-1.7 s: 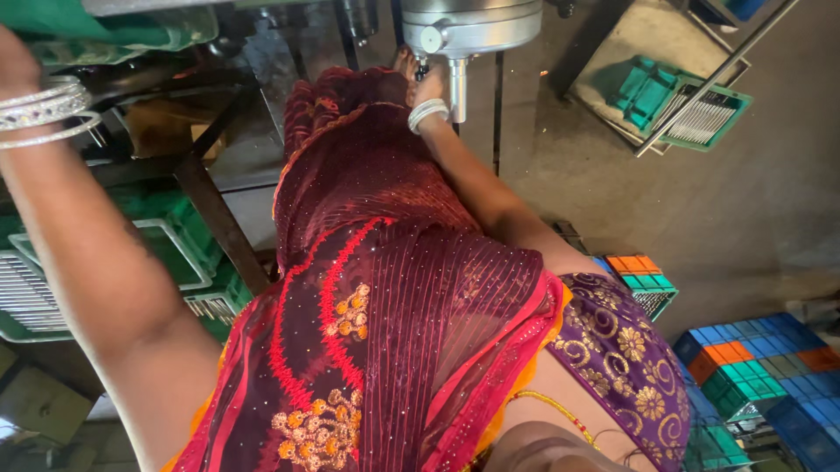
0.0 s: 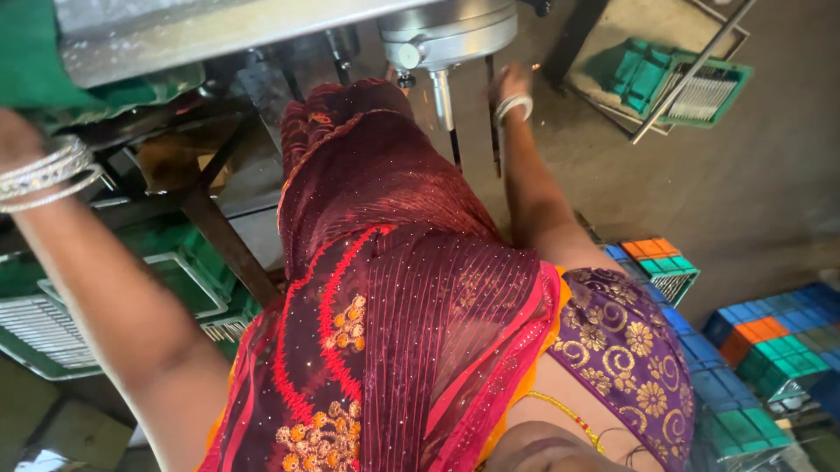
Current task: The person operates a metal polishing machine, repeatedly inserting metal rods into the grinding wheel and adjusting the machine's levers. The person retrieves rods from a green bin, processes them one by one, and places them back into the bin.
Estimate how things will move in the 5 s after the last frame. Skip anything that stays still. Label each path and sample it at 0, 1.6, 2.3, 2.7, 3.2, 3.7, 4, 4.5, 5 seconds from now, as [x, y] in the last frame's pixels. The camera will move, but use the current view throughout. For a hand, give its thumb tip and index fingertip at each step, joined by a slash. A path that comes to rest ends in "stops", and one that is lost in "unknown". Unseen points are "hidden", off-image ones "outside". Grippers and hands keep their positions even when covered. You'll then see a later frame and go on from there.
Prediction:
steel rod: hidden hidden [191, 263] [191, 263] [191, 263] [194, 244] [195, 233] [61, 273] [126, 175]
round metal clamp collar: hidden hidden hidden hidden hidden hidden hidden [69, 270] [96, 142]
small hex key: hidden outside [285, 58] [267, 89] [235, 25] [294, 54] [304, 76] [203, 78] [182, 122]
right hand: [521, 17]/[498, 46] [478, 11]/[475, 4] [298, 63]/[284, 58] [257, 76]/[262, 78] [237, 20]/[244, 20] [293, 52]/[305, 53] [299, 75]/[315, 79] [198, 94]/[194, 85] [176, 136]/[169, 133]

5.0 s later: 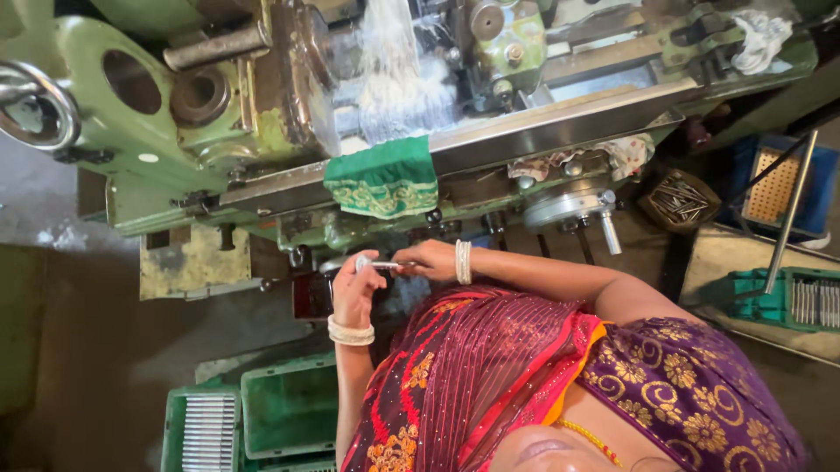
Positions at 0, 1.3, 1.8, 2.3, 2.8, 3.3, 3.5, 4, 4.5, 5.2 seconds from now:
steel rod: [385, 265] [387, 267] [388, 255] [376, 326] [366, 381] [372, 379] [372, 379] hidden hidden hidden
steel rod: hidden hidden hidden hidden hidden outside [350, 450] [322, 331] [384, 307] [381, 314]
round metal clamp collar: [364, 264] [387, 258] [386, 249] [482, 179] [517, 186] [447, 198] [429, 210] [371, 272] [379, 268] [381, 311]
small hex key: [407, 265] [404, 246] hidden hidden hidden hidden hidden hidden [394, 264] [445, 196]
left hand: [364, 262]/[371, 255] [401, 251]/[382, 248] [402, 242]/[387, 240] [403, 301]/[394, 300] [356, 375]/[352, 375] outside outside [328, 328]/[331, 325] [380, 277]/[377, 262] [385, 293]/[374, 306]
right hand: [402, 271]/[395, 274] [409, 240]/[410, 247] [409, 235]/[406, 236] [493, 186]/[495, 187] [535, 188]/[539, 190] [462, 194]/[465, 197] [442, 209]/[446, 209] [383, 267]/[387, 276] [399, 264]/[405, 270] [396, 300]/[404, 314]

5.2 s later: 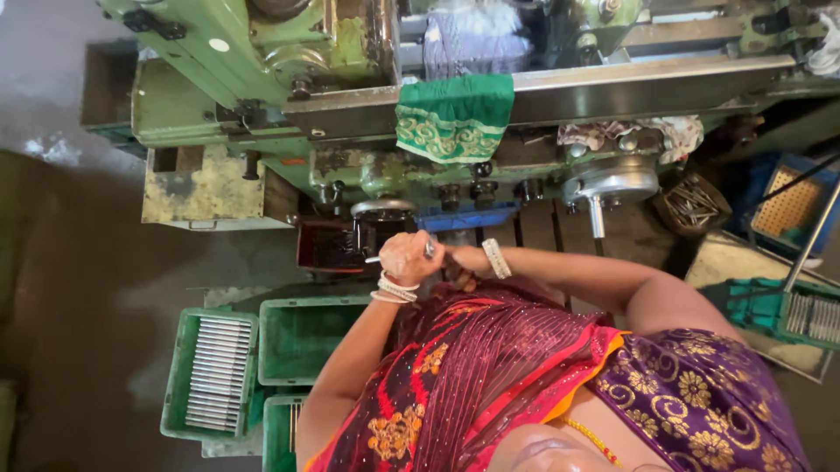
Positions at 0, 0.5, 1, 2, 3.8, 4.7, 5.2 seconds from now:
steel rod: [428, 252] [424, 84] [471, 15] [470, 14] hidden hidden hidden
steel rod: hidden hidden outside outside hidden [309, 308] [371, 244]
round metal clamp collar: hidden hidden outside outside hidden [287, 284] [357, 210]
small hex key: [509, 143] [579, 80] hidden hidden hidden hidden hidden
flat metal snap gauge: hidden hidden hidden hidden hidden [454, 238] [382, 234]
silver feed handwheel: [610, 182] [610, 182] [610, 182] [610, 182] [607, 191] [588, 198] [588, 198]
left hand: [434, 232]/[422, 243] [457, 68]/[435, 95] outside outside [352, 68]/[344, 55] [296, 283]/[306, 278] [351, 217]/[370, 222]
right hand: [433, 246]/[441, 260] [570, 86]/[573, 92] outside outside [575, 193]/[578, 182] [451, 238]/[456, 236] [401, 230]/[388, 226]

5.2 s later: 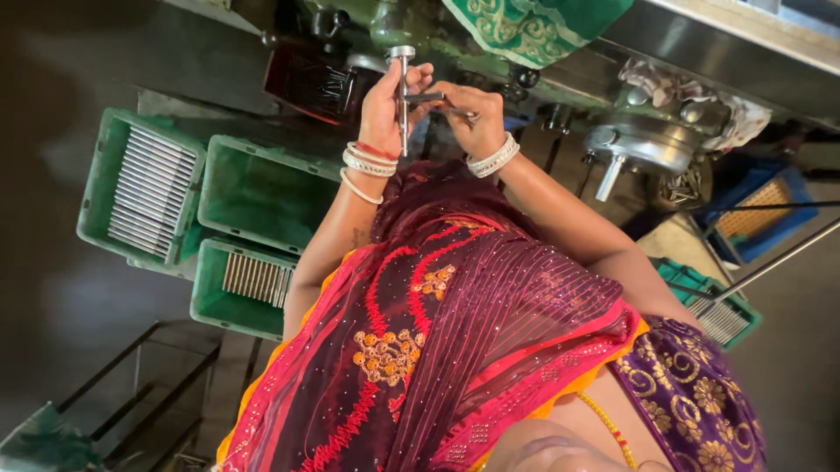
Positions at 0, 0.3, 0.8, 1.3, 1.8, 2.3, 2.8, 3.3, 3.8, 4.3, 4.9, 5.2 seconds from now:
steel rod: [403, 105] [406, 103] [419, 101] [395, 98] [322, 103] [418, 108] [358, 103] [331, 184] [327, 158] [342, 93] [328, 119] [304, 161]
round metal clamp collar: [402, 52] [403, 48] [416, 42] [384, 78] [285, 64] [417, 53] [359, 77] [315, 165] [313, 143] [335, 80] [325, 115] [302, 157]
flat metal snap gauge: [425, 100] [427, 92] [436, 91] [427, 120] [506, 51] [432, 132] [463, 144] [559, 107] hidden hidden hidden hidden
silver feed handwheel: [639, 146] [639, 146] [639, 146] [639, 146] [639, 146] [639, 146] [639, 146] [639, 146] [639, 146] [656, 149] [701, 133] [701, 133]
left hand: [391, 60]/[412, 76] [391, 59]/[413, 75] [399, 54]/[435, 58] [400, 76]/[412, 96] [298, 63]/[312, 60] [407, 63]/[428, 68] [352, 86]/[357, 94] [331, 143]/[331, 167] [339, 123]/[341, 138] [361, 71]/[358, 86] [347, 95]/[348, 115] [320, 133]/[323, 154]
right hand: [448, 104]/[437, 94] [444, 101]/[429, 85] [445, 95]/[437, 81] [446, 128]/[426, 109] [525, 54]/[506, 26] [435, 134]/[429, 118] [472, 146]/[470, 134] [552, 105]/[564, 96] [597, 156]/[593, 144] [697, 152]/[723, 133] [573, 152]/[578, 138] [579, 148]/[585, 146]

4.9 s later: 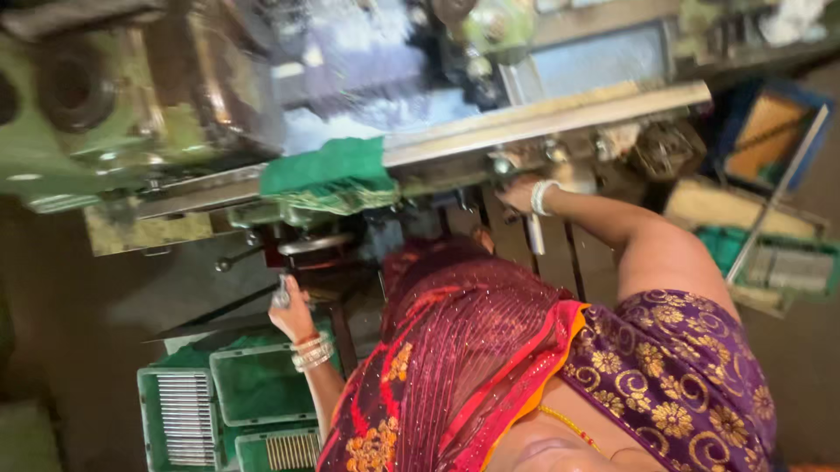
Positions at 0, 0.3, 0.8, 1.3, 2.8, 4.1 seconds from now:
steel rod: [285, 300] [285, 337] [282, 316] [285, 296] [304, 253] [328, 228]
round metal clamp collar: [281, 299] [282, 334] [279, 315] [281, 295] [286, 247] [327, 226]
silver feed handwheel: [551, 187] [551, 187] [551, 187] [551, 187] [538, 187] [531, 183]
left hand: [290, 276]/[300, 287] [287, 311]/[300, 321] [284, 290]/[295, 303] [288, 272]/[297, 285] [293, 222]/[303, 229] [340, 205]/[342, 221]
right hand: [498, 213]/[499, 197] [504, 205]/[509, 200] [506, 201]/[513, 192] [511, 196]/[523, 188] [540, 191]/[547, 179] [565, 159]/[580, 173]

